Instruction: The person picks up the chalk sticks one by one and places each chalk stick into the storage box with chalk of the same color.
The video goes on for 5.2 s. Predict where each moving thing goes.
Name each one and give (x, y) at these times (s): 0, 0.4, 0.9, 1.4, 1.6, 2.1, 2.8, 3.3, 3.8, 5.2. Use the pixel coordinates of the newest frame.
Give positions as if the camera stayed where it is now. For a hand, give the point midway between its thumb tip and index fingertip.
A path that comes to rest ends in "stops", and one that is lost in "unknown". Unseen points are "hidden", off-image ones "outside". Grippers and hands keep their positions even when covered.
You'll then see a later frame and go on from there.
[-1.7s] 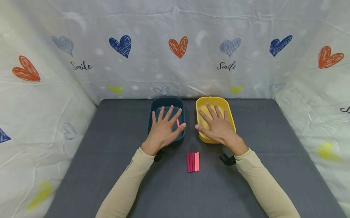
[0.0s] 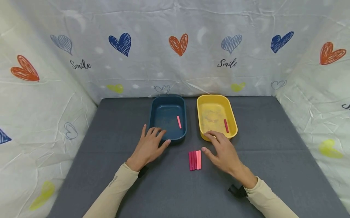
light pink chalk stick: (200, 160) (200, 160) (200, 160) (200, 160) (200, 160) (200, 160) (200, 160) (202, 159) (202, 156) (182, 122)
right hand: (192, 140) (189, 149) (188, 154) (188, 157) (188, 159) (188, 160) (188, 159) (190, 158) (190, 155) (171, 123)

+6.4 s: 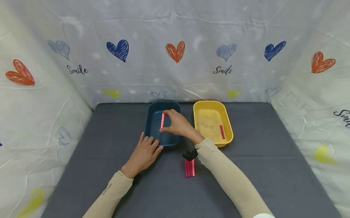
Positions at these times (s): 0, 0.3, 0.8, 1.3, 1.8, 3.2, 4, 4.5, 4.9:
light pink chalk stick: (162, 121) (160, 121) (159, 122) (159, 125) (160, 126) stops
right hand: (152, 121) (150, 121) (149, 122) (148, 123) (148, 124) (159, 125) (170, 139) (179, 145) (183, 153)

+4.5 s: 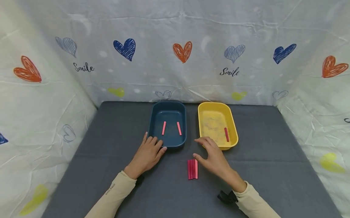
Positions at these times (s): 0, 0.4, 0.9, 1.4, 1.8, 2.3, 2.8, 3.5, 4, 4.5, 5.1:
light pink chalk stick: (196, 169) (196, 169) (196, 169) (196, 169) (196, 169) (196, 169) (197, 169) (197, 168) (199, 161) (198, 148) (191, 132)
right hand: (184, 147) (187, 154) (189, 155) (190, 155) (188, 160) (187, 163) (186, 165) (186, 165) (188, 160) (187, 147) (180, 132)

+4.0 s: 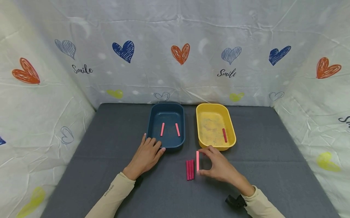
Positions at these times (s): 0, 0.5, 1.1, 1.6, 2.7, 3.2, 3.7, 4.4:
light pink chalk stick: (197, 162) (196, 148) (189, 133) (183, 122) (161, 119) (159, 121) (158, 122) (159, 124)
right hand: (187, 160) (186, 148) (179, 133) (173, 121) (152, 118) (149, 121) (148, 122) (149, 124)

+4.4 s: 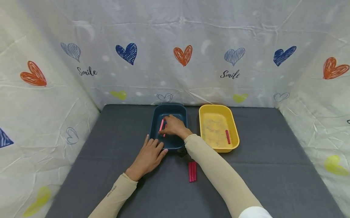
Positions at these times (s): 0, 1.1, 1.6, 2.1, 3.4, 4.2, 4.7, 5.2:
right hand: (151, 125) (154, 120) (162, 130) (172, 136) (198, 147) (209, 147) (212, 146) (213, 149)

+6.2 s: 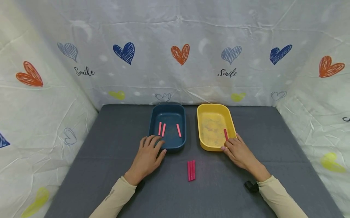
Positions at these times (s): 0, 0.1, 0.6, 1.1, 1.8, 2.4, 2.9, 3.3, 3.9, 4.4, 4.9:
dark red chalk stick: (189, 171) (189, 171) (189, 171) (189, 171) (189, 171) (189, 171) (189, 170) (189, 170) (194, 161) (199, 149) (212, 134)
left hand: (156, 145) (155, 144) (164, 151) (174, 161) (178, 166) (178, 168) (179, 169) (180, 168) (184, 159) (189, 147) (201, 134)

